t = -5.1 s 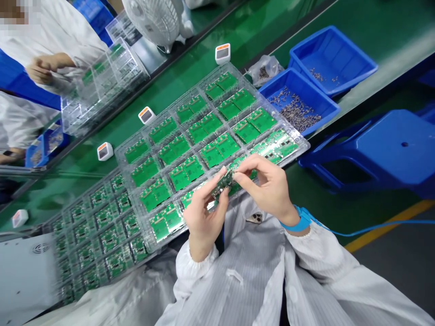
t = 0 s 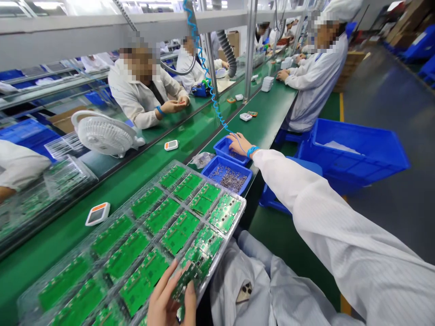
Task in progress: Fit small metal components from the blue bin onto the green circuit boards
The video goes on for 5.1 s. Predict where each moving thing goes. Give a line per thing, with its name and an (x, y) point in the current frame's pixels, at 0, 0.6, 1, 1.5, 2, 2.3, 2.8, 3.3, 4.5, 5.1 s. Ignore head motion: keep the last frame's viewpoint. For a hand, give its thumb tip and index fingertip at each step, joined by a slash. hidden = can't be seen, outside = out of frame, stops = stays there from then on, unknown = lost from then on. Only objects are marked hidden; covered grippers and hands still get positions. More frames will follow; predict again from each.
green circuit board: hidden (180, 281) (178, 284) (171, 277) (176, 288) (176, 288) (171, 285) (175, 282) (171, 290) (184, 288)
right hand: (232, 150)/(230, 150) (231, 148)/(231, 150) (228, 146)/(228, 149) (201, 239)/(206, 245) (199, 258)/(205, 269) (199, 262)/(203, 272) (196, 270)/(192, 272) (191, 268)/(191, 272) (196, 276)/(197, 275) (201, 252)/(208, 258)

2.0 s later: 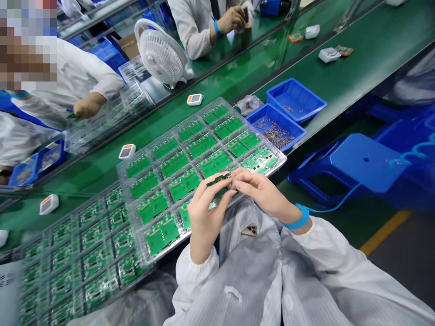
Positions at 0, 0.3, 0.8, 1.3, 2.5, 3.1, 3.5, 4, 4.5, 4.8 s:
green circuit board: (219, 182) (218, 183) (214, 180) (217, 179) (212, 186) (222, 189) (222, 189) (221, 189) (220, 186) (214, 196)
left hand: (234, 188)/(232, 180) (232, 189)/(233, 182) (222, 186)/(222, 187) (223, 187)/(219, 189) (219, 194)/(221, 192) (224, 192)/(212, 173) (226, 193)/(221, 179) (226, 193)/(221, 178) (227, 192)/(222, 177) (232, 197)/(233, 182)
right hand: (232, 182)/(233, 194) (231, 185)/(230, 195) (226, 191)/(222, 192) (221, 190)/(220, 192) (223, 197)/(224, 196) (231, 182)/(236, 189) (231, 182)/(235, 189) (229, 181)/(231, 188) (227, 183)/(228, 180) (227, 188)/(233, 182)

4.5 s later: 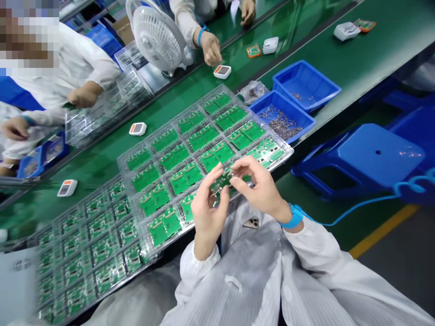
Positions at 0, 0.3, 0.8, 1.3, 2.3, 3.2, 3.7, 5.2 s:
green circuit board: (222, 180) (216, 191) (189, 202) (200, 197) (200, 197) hidden hidden hidden
green circuit board: (187, 207) (187, 207) (187, 207) (187, 207) (181, 210) (207, 195) (206, 195) (199, 167)
left hand: (230, 186)/(225, 170) (235, 191)/(236, 176) (197, 194)/(192, 190) (196, 198)/(199, 186) (185, 198)/(185, 194) (194, 192)/(186, 187) (208, 194)/(204, 203) (212, 178)/(213, 167)
right hand: (230, 176)/(231, 173) (230, 182)/(237, 176) (239, 168)/(236, 169) (239, 176)/(236, 179) (206, 214)/(210, 208) (209, 200)/(213, 200) (281, 113)/(277, 115) (240, 146)/(243, 155)

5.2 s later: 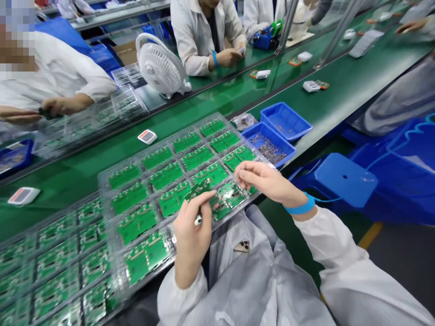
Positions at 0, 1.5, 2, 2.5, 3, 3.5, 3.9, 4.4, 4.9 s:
green circuit board: (199, 192) (216, 202) (216, 206) (216, 205) (223, 207) (213, 215) (215, 220) stops
left hand: (207, 201)/(208, 189) (221, 205)/(221, 189) (219, 208)/(225, 191) (219, 209)/(218, 195) (228, 211)/(227, 196) (218, 215)/(223, 203) stops
right hand: (235, 171)/(236, 178) (225, 190)/(230, 197) (223, 191)/(228, 199) (224, 201)/(223, 196) (236, 205)/(236, 196) (294, 125)/(291, 126) (296, 126)/(294, 127) (297, 124)/(291, 122) (293, 120)/(290, 124)

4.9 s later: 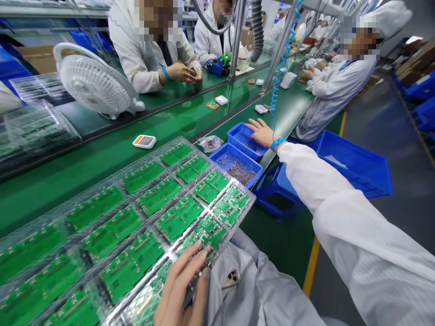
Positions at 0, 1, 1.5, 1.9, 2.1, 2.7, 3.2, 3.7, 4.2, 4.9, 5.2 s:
green circuit board: (195, 276) (194, 270) (195, 268) (196, 266) (197, 265) (195, 248) (193, 256) (188, 266) (183, 271) (179, 265) (183, 263)
right hand: (254, 138)/(251, 141) (255, 139)/(250, 140) (251, 141)/(249, 142) (249, 140)/(247, 143) (246, 138)/(245, 140) (213, 247)/(221, 241) (208, 271)/(213, 267) (200, 274)/(209, 273) (204, 272)/(208, 279) (202, 254)/(215, 263) (200, 251)/(210, 259)

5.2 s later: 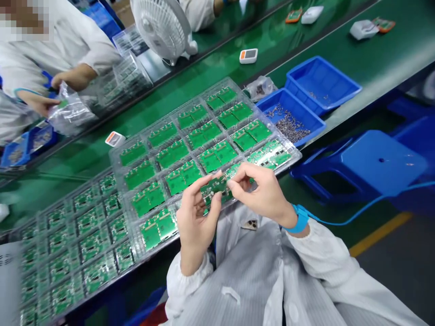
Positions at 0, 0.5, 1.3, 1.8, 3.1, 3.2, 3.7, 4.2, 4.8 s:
green circuit board: (215, 187) (215, 189) (162, 217) (171, 215) (191, 210) stops
green circuit board: (167, 225) (167, 225) (167, 225) (167, 225) (167, 225) (165, 223) (149, 224) (157, 220) (182, 200)
left hand: (221, 191)/(212, 176) (222, 193)/(216, 177) (174, 204)/(172, 199) (190, 217)/(189, 212) unknown
right hand: (229, 181)/(236, 190) (227, 181)/(236, 189) (226, 179)/(229, 185) (200, 219)/(201, 211) (290, 103)/(283, 106) (288, 106)/(283, 109) (284, 108)/(281, 110) (283, 105)/(279, 107) (263, 118)/(260, 120)

